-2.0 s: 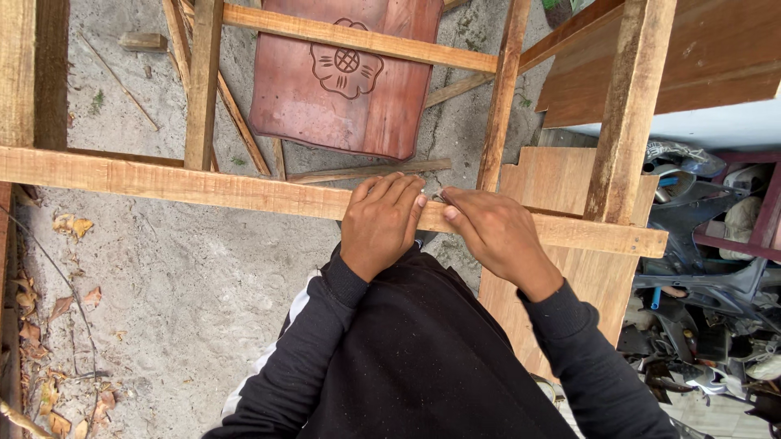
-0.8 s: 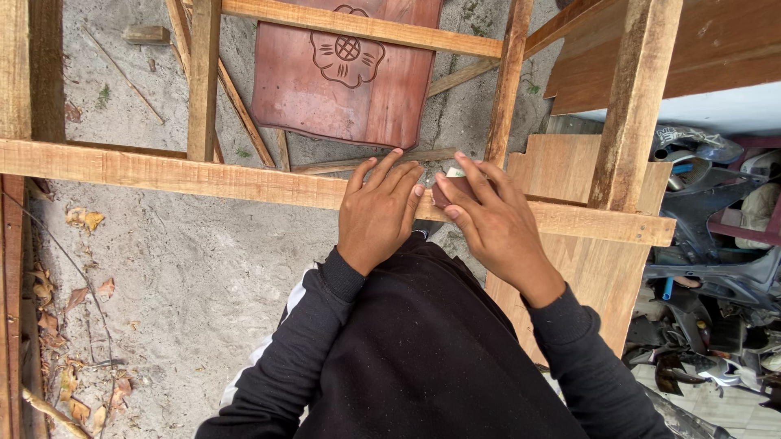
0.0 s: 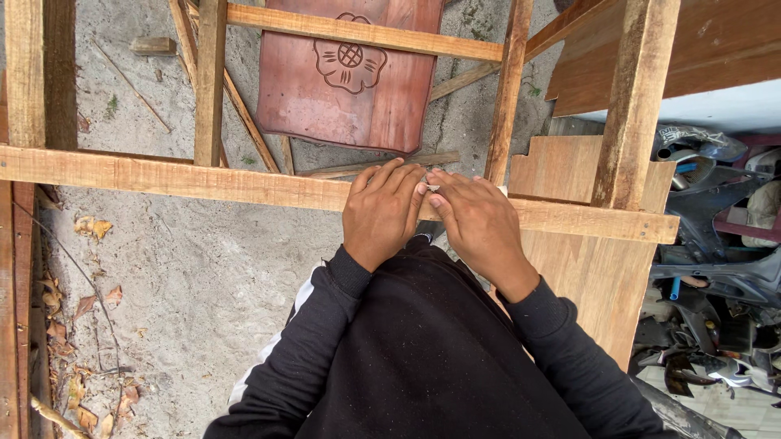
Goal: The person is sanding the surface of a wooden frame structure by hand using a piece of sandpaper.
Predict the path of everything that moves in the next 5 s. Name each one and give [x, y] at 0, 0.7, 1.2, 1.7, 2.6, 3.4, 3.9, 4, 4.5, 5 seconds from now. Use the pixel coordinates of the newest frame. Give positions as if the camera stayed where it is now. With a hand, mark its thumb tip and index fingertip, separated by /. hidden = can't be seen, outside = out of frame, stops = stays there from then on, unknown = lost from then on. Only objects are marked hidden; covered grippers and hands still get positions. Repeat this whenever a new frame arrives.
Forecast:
reddish-brown sandpaper piece: [436, 187] [422, 188] [443, 201] [457, 192] [410, 196] [426, 197] [452, 186] [430, 194] [409, 186] [397, 179]
left hand: [423, 184]/[419, 170] [413, 178]/[411, 164] [408, 197]/[404, 169] [387, 191]/[391, 171] [389, 193]/[395, 171] [389, 185]/[394, 175] [398, 191]/[399, 166] [400, 193]/[399, 165] [355, 181]/[354, 161] [356, 175]/[355, 164]
right hand: [437, 201]/[435, 182] [420, 203]/[421, 175] [446, 214]/[443, 179] [457, 202]/[459, 170] [411, 212]/[417, 182] [434, 217]/[438, 181] [453, 200]/[458, 168] [429, 207]/[432, 170] [409, 195]/[407, 182] [399, 186]/[401, 184]

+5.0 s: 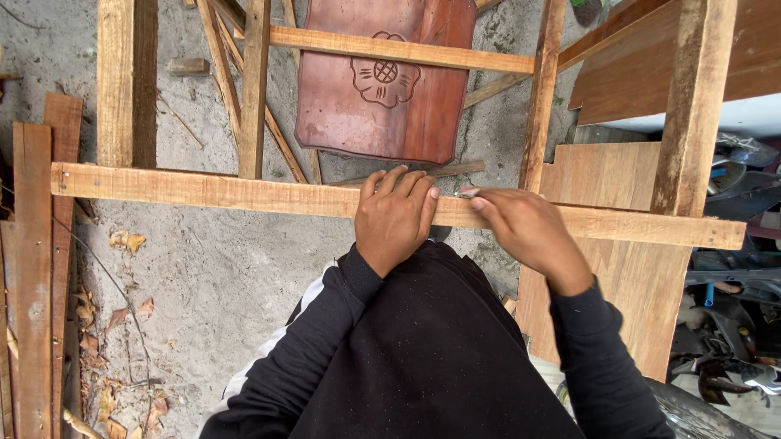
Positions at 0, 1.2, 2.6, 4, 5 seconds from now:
reddish-brown sandpaper piece: [470, 193] [474, 199] [466, 191] [519, 203] [564, 199]
left hand: [435, 190]/[429, 179] [419, 215]/[416, 172] [411, 208]/[405, 166] [512, 228]/[508, 184] [509, 224]/[512, 186]
right hand: [476, 199]/[471, 197] [475, 210]/[476, 178] [466, 198]/[463, 186] [522, 215]/[518, 190] [568, 206]/[557, 189]

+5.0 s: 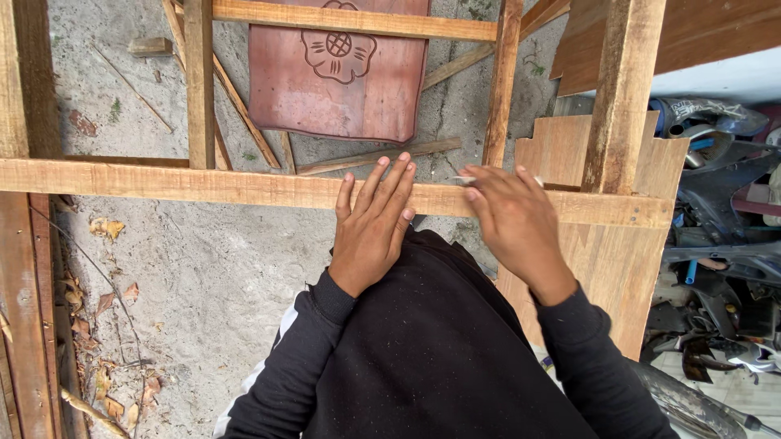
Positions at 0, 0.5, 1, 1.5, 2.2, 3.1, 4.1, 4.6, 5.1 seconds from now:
reddish-brown sandpaper piece: [467, 179] [447, 181] [423, 182] [398, 184] [358, 179] [309, 170] [253, 171] [248, 179] [211, 185]
left hand: [408, 207]/[411, 166] [413, 207]/[415, 167] [410, 211]/[399, 163] [373, 210]/[358, 158] [324, 212]/[306, 160] [295, 208]/[279, 156] [268, 213]/[227, 144] [260, 217]/[212, 144] [219, 225]/[180, 151]
right hand: [468, 188]/[463, 169] [450, 190]/[444, 176] [426, 192]/[425, 183] [397, 193]/[394, 166] [360, 192]/[358, 167] [308, 180]/[317, 169] [256, 183]/[254, 159] [253, 194]/[248, 164] [217, 197]/[204, 158]

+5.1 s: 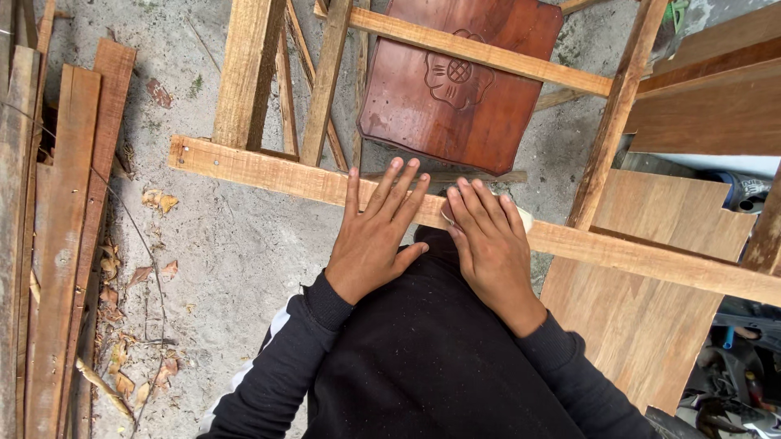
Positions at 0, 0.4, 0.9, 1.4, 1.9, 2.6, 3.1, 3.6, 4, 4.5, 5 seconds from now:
reddish-brown sandpaper piece: [450, 213] [427, 191] [388, 185] [405, 190] [422, 186] [328, 174] [367, 168] [314, 171] [334, 179] [314, 174] [326, 178]
left hand: [430, 249]/[427, 176] [415, 246]/[415, 176] [388, 226]/[381, 161] [386, 220]/[370, 156] [364, 226]/[322, 143] [322, 220]/[286, 131] [317, 219]/[292, 128] [318, 224]/[302, 136] [318, 223]/[307, 141] [312, 214]/[291, 137] [305, 221]/[295, 143]
right hand: [452, 226]/[451, 187] [427, 202]/[425, 178] [387, 195]/[393, 178] [407, 207]/[407, 176] [420, 194]/[425, 182] [327, 184]/[333, 153] [360, 173]/[369, 166] [310, 180]/[320, 150] [326, 192]/[345, 156] [290, 189]/[324, 160] [311, 176]/[338, 167]

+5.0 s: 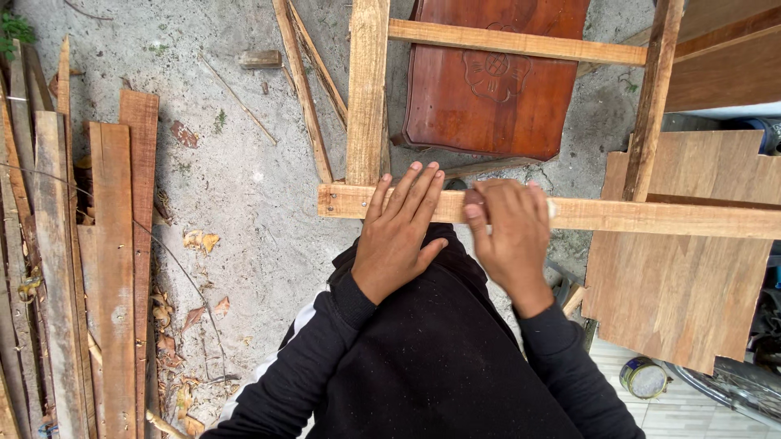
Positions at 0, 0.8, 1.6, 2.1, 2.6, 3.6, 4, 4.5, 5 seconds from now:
reddish-brown sandpaper piece: [475, 201] [481, 199] [498, 201] [529, 202] [493, 191] [357, 194] [366, 192] [447, 188] [405, 180]
left hand: [447, 245]/[440, 173] [444, 239]/[435, 169] [466, 246]/[454, 168] [493, 243]/[495, 169] [454, 230]/[432, 158] [346, 236]/[356, 149] [316, 241]/[346, 153] [336, 235]/[364, 161] [342, 228]/[365, 156]
right hand: [470, 203]/[475, 187] [455, 214]/[481, 186] [485, 223]/[507, 191] [511, 217]/[524, 185] [481, 214]/[496, 173] [343, 212]/[370, 170] [362, 214]/[384, 169] [434, 216]/[467, 173] [353, 198]/[370, 175]

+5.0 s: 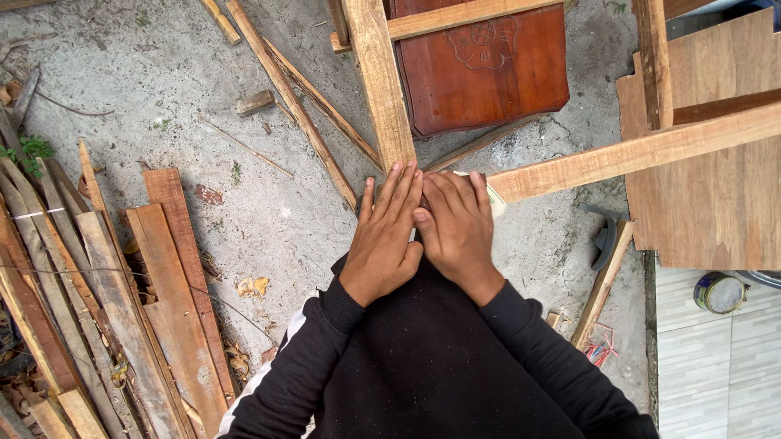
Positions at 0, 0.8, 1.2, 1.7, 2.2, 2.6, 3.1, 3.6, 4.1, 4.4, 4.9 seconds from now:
reddish-brown sandpaper piece: [461, 178] [463, 187] [490, 180] [487, 181] [532, 174] [576, 163] [594, 159] [590, 154] [614, 137] [574, 151] [590, 149]
left hand: [412, 240]/[417, 168] [442, 236]/[445, 166] [484, 200]/[479, 158] [487, 191]/[484, 164] [492, 188]/[487, 161] [556, 174]/[548, 142] [558, 164]/[550, 142] [542, 173]/[534, 146] [531, 173]/[528, 149] [530, 176]/[524, 157] [524, 175]/[521, 155]
right hand: [420, 210]/[423, 183] [464, 187]/[459, 162] [507, 174]/[495, 174] [497, 176]/[491, 160] [538, 176]/[527, 157] [591, 165]/[568, 152] [602, 159]/[583, 147] [602, 146]/[584, 141] [628, 128]/[599, 142] [594, 147]/[567, 140] [602, 140]/[572, 137]

